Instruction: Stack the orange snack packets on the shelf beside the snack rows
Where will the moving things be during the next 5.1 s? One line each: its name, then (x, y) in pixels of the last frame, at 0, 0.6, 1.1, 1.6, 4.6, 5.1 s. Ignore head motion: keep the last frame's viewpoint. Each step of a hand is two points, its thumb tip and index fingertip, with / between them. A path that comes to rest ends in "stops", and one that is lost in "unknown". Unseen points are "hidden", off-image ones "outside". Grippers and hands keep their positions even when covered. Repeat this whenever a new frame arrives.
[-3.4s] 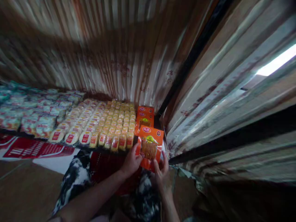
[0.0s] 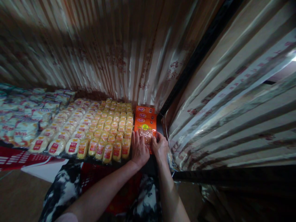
left hand: (145, 147)/(144, 137) (146, 145)/(144, 135) (149, 150)/(149, 142) (136, 186)/(141, 174) (105, 175)/(105, 176) (100, 184)/(100, 179)
right hand: (155, 137)/(157, 133) (153, 140)/(152, 137) (152, 144)/(151, 141) (135, 183)/(129, 172) (120, 203)/(118, 199) (118, 200)/(115, 195)

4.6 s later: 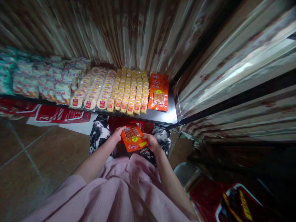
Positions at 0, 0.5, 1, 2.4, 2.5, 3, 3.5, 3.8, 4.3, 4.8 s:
orange snack packet: (134, 138) (133, 139) (139, 139) (146, 134) (146, 134) (143, 139) (143, 140) (144, 139) stops
left hand: (127, 127)/(127, 128) (125, 131)/(125, 129) (128, 135)/(127, 132) (133, 135)/(132, 133) (133, 135)/(131, 134) (135, 136)/(133, 136) (135, 137)/(133, 138) (135, 137)/(134, 134) (137, 137)/(139, 138) (142, 137)/(144, 136)
right hand: (142, 138)/(140, 137) (142, 135)/(139, 134) (152, 131)/(146, 132) (146, 141)/(145, 138) (147, 141)/(147, 138) (147, 143)/(147, 140) (148, 142)/(147, 139) (149, 141)/(147, 139) (148, 140)/(145, 138) (145, 137)/(144, 135)

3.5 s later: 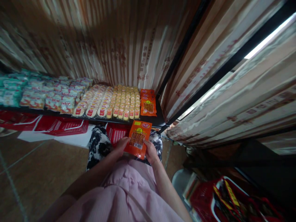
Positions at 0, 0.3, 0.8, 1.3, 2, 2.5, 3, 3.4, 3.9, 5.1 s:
orange snack packet: (138, 139) (139, 138) (140, 138) (141, 136) (140, 133) (140, 132) (144, 130) (149, 126) (150, 123) (151, 114)
left hand: (131, 139)/(130, 139) (132, 138)/(130, 135) (133, 138)/(135, 138) (138, 135)/(139, 135) (139, 131)/(140, 133) (138, 129)/(141, 130) (143, 130)/(141, 130) (142, 128)/(143, 128) (145, 127)/(144, 120) (148, 118)/(148, 118)
right hand: (142, 139)/(142, 138) (143, 138)/(142, 137) (142, 136)/(140, 136) (139, 134)/(139, 134) (142, 135)/(141, 133) (146, 134)/(145, 136) (150, 133)/(153, 138) (155, 128)/(155, 132) (158, 125)/(158, 125) (156, 117)/(155, 118)

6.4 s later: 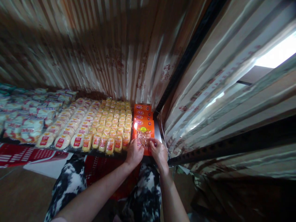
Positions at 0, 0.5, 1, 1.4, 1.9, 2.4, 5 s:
left hand: (140, 147)/(141, 143) (142, 150)/(143, 138) (144, 151)/(144, 139) (145, 151)/(144, 138) (146, 151)/(144, 139) (146, 151)/(144, 139) (114, 187)/(113, 184)
right hand: (152, 142)/(149, 140) (150, 143)/(149, 140) (145, 135)/(148, 130) (142, 134)/(147, 128) (143, 134)/(148, 128) (144, 134)/(148, 129) (115, 170)/(115, 171)

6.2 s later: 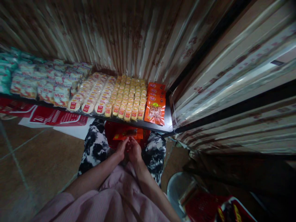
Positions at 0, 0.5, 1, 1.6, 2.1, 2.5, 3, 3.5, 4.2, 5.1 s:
orange snack packet: (129, 134) (126, 135) (128, 142) (134, 145) (138, 141) (137, 141) (138, 143) (137, 139) (135, 135) (158, 137)
left hand: (128, 138)/(129, 143) (127, 137)/(126, 142) (127, 144)/(124, 144) (129, 149)/(127, 150) (133, 139)/(131, 138) (132, 133)/(131, 137) (133, 130)/(133, 133) (131, 125)/(131, 130) (133, 123)/(134, 127) (149, 139)/(146, 133)
right hand: (131, 141)/(131, 138) (129, 145)/(128, 142) (133, 148)/(131, 148) (144, 142)/(143, 140) (146, 140)/(144, 142) (147, 138)/(143, 138) (148, 139)/(143, 141) (148, 138)/(145, 136) (141, 142)/(140, 137) (166, 144)/(161, 139)

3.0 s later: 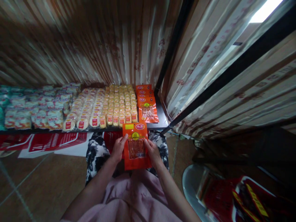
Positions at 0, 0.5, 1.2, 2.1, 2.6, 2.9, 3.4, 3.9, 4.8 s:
orange snack packet: (136, 146) (134, 142) (131, 139) (154, 135) (148, 137) (147, 137) (149, 136) (148, 134) (153, 121)
left hand: (129, 135)/(130, 138) (125, 131)/(127, 135) (126, 128)/(129, 132) (146, 139)/(143, 134) (142, 138)/(141, 140) (141, 134)/(138, 140) (141, 132)/(141, 138) (140, 127)/(140, 133) (146, 126)/(148, 124)
right hand: (144, 139)/(141, 143) (144, 139)/(143, 138) (139, 144)/(137, 140) (160, 140)/(156, 136) (153, 140)/(151, 142) (153, 141)/(150, 141) (157, 135)/(153, 137) (156, 135)/(153, 137) (163, 125)/(159, 122)

